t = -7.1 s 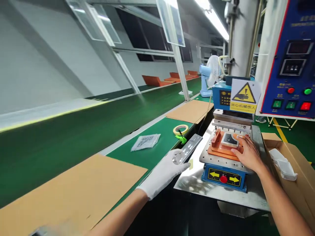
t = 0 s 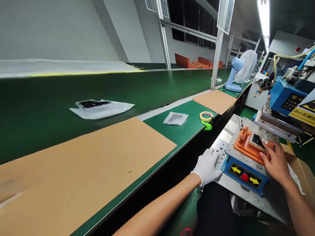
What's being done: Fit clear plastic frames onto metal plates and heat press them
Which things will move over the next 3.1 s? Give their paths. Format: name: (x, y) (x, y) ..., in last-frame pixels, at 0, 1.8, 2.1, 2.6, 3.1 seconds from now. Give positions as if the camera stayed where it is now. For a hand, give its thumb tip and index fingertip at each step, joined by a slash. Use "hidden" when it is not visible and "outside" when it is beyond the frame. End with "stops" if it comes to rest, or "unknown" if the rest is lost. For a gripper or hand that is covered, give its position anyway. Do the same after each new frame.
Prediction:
perforated silver metal plate: (219, 151) (247, 144) (247, 142) (250, 146) hidden
left hand: (221, 172)/(220, 158) (250, 147)/(250, 145) (249, 146)/(247, 143) (267, 152)/(266, 141) unknown
right hand: (263, 152)/(263, 143) (264, 159)/(267, 153) (263, 159)/(268, 152) stops

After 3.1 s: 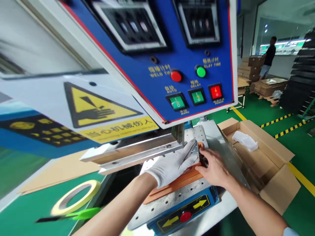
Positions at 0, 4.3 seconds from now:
right hand: (196, 168)/(197, 152) (140, 185)/(144, 176)

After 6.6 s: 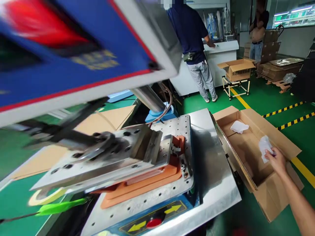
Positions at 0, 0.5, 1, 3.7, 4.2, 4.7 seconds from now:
white foam pouch: (266, 148) outside hidden hidden hidden hidden
right hand: (264, 149)/(265, 152) outside unknown

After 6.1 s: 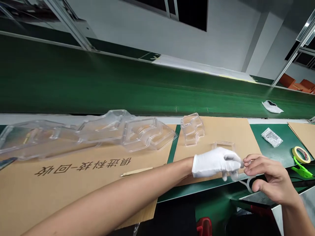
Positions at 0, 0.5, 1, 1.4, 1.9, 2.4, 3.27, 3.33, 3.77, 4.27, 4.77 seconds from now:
thin translucent plastic frame: (244, 178) (235, 178) (234, 173) (234, 160) (227, 151) (225, 148) (225, 148) (225, 148) (225, 145) (228, 146) (275, 210)
left hand: (247, 165)/(244, 168) (236, 176)/(235, 168) (227, 168)/(225, 170) (227, 159)/(228, 162) (220, 148)/(222, 146) (219, 143)/(221, 141) (218, 144)/(221, 141) stops
right hand: (248, 186)/(246, 178) (234, 172)/(231, 169) (237, 169)/(233, 162) (236, 156)/(233, 157) (234, 154)/(233, 153) (232, 150)/(232, 148) (230, 156)/(233, 147) (230, 156)/(233, 147) (231, 156)/(233, 147) (233, 158)/(233, 152) (272, 194)/(268, 195)

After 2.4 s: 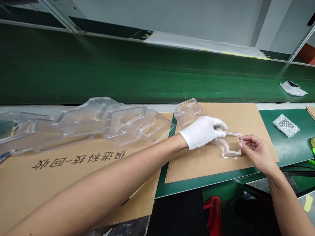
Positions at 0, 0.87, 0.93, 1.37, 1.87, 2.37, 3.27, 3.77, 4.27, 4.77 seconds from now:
thin translucent plastic frame: (229, 144) (229, 144) (228, 144) (228, 143) (233, 145) (284, 216) hidden hidden hidden hidden
right hand: (238, 144)/(238, 140) (236, 150)/(239, 138) (236, 150)/(239, 138) (237, 150)/(239, 139) (239, 153)/(239, 145) (303, 229)/(292, 218) unknown

